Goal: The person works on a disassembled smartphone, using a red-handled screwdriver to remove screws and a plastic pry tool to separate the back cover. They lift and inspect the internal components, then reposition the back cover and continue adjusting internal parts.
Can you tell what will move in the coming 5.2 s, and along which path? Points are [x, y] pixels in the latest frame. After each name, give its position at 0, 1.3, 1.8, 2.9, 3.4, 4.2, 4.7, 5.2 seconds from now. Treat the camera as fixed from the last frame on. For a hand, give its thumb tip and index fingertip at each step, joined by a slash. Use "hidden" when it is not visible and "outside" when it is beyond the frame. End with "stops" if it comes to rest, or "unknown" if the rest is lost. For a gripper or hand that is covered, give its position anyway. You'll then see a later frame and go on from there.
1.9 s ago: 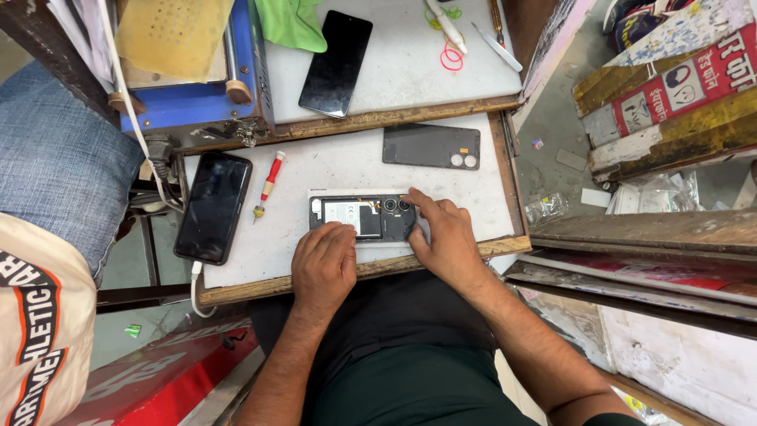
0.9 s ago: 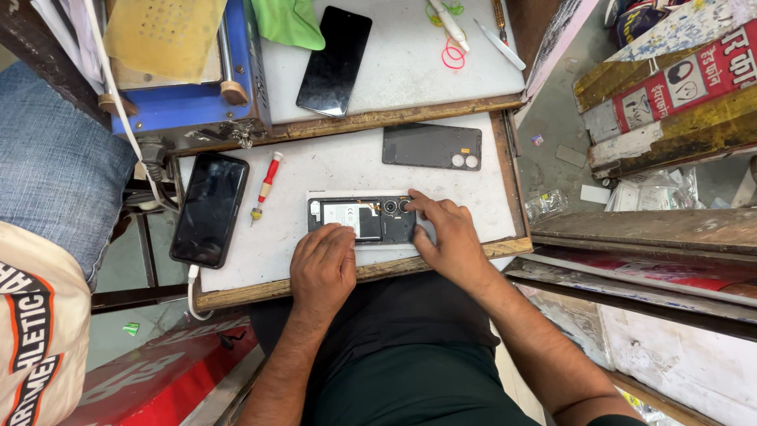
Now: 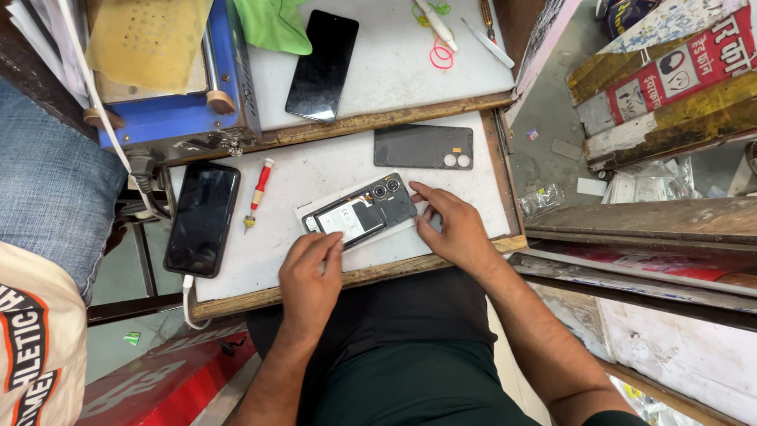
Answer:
opened smartphone with exposed battery: [358, 213] [343, 216] [344, 217] [343, 215] [343, 218] [344, 215] [343, 216] [351, 214]
left hand: [339, 244]/[337, 233] [395, 206]/[395, 201] [398, 214]/[400, 210] [389, 206]/[390, 197] [393, 226]/[399, 217] [396, 210]/[397, 203] [398, 218]/[401, 212] [342, 232]/[340, 226]
right hand: [420, 219]/[413, 183] [402, 229]/[411, 174] [405, 227]/[409, 175] [400, 225]/[404, 178] [399, 228]/[397, 190] [402, 226]/[398, 189] [404, 227]/[400, 190] [403, 227]/[405, 212]

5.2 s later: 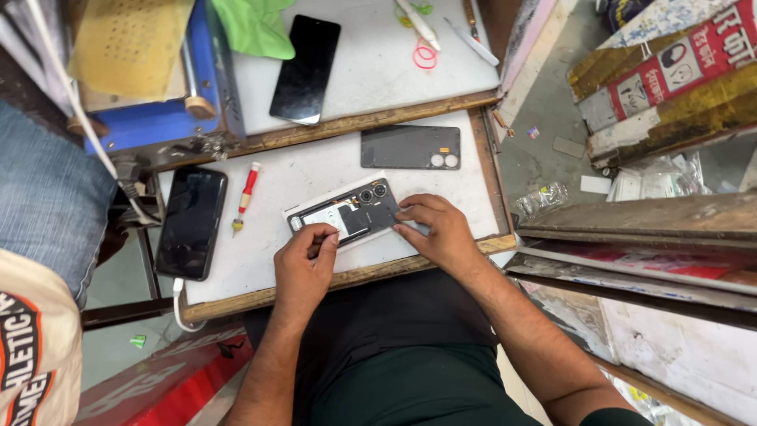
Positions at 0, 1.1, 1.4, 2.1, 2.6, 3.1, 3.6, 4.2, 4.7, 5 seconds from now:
opened smartphone with exposed battery: [344, 217] [349, 213] [351, 213] [354, 214] stops
right hand: [396, 228]/[398, 214] [403, 224]/[407, 211] [406, 224]/[412, 216] [409, 205]/[417, 201] [407, 209]/[414, 201] [416, 212]/[402, 170] [417, 209]/[398, 171] [420, 212]/[398, 172] [429, 202]/[403, 169] [421, 210]/[398, 170]

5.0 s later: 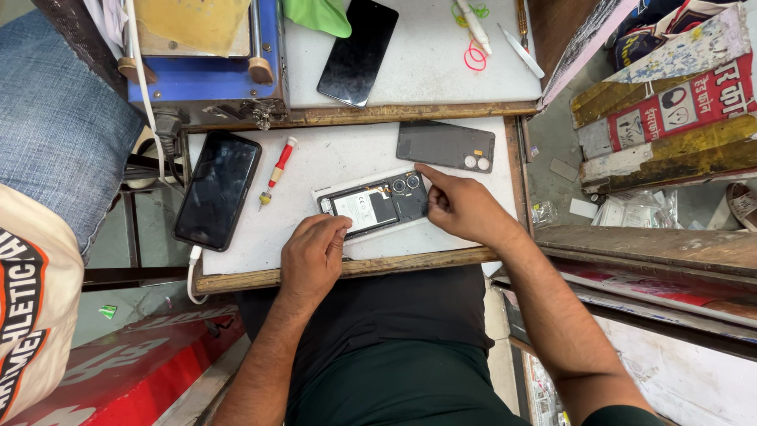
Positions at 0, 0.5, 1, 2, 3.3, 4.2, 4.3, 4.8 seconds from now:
opened smartphone with exposed battery: [373, 205] [373, 206] [373, 207] [375, 206] [362, 206] [356, 206] [353, 205] [347, 203]
thin white rectangular pad: [364, 179] [364, 179] [364, 179] [364, 179] [349, 223] [380, 171] [381, 159] [381, 159]
left hand: [344, 229]/[345, 224] [342, 228]/[345, 221] [345, 227]/[346, 223] [344, 229]/[346, 223] [361, 250]/[359, 247] [387, 240]/[388, 231] [392, 232]/[392, 222] [387, 215]/[390, 203]
right hand: [435, 207]/[418, 164] [431, 201]/[416, 165] [433, 203]/[416, 165] [430, 192]/[422, 166] [409, 197]/[378, 155] [391, 269]/[412, 205] [378, 270]/[407, 208] [371, 267]/[398, 204]

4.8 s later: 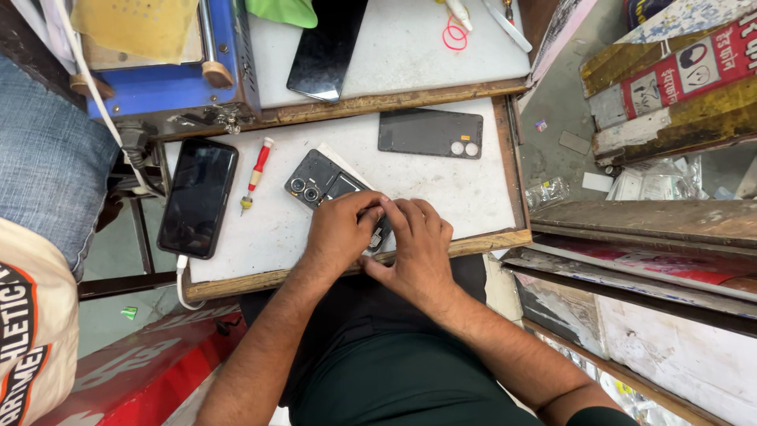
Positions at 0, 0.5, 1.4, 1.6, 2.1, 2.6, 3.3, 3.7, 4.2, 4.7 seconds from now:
left hand: [380, 209]/[382, 196] [374, 191]/[376, 184] [386, 202]/[388, 198] [385, 194]/[389, 188] [376, 198]/[388, 187] [381, 197]/[388, 193] [387, 206]/[390, 199] [383, 209]/[386, 205] [384, 219]/[389, 215] [386, 222]/[386, 211]
right hand: [368, 262]/[389, 197] [390, 240]/[409, 167] [380, 239]/[401, 184] [381, 237]/[400, 181] [381, 237]/[400, 180] [381, 235]/[401, 180] [385, 235]/[402, 180] stops

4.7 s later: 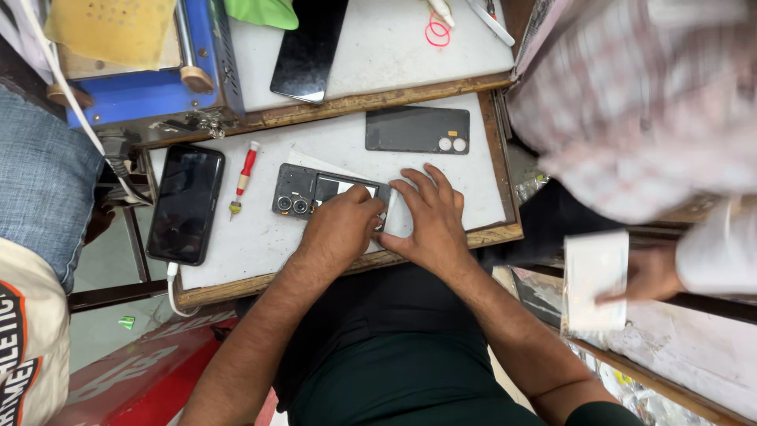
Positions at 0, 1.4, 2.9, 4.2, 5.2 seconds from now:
left hand: [379, 222]/[378, 211] [379, 197]/[378, 191] [381, 191]/[381, 187] stops
right hand: [382, 239]/[394, 182] [380, 233]/[394, 181] [391, 208]/[388, 183] [393, 201]/[390, 182] [393, 192]/[392, 185]

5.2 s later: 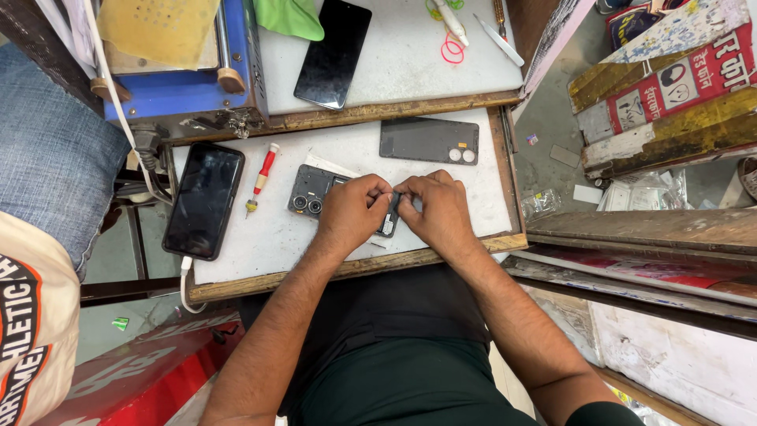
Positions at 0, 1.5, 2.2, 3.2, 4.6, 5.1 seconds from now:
left hand: [389, 197]/[388, 195] [392, 199]/[391, 196] [394, 200]/[392, 200] [381, 212]/[381, 197] [388, 215]/[387, 212] [388, 217]/[388, 213]
right hand: [400, 200]/[399, 192] [408, 203]/[404, 192] [427, 222]/[408, 213] [420, 211]/[410, 187] [397, 230]/[398, 212] [397, 229]/[398, 211]

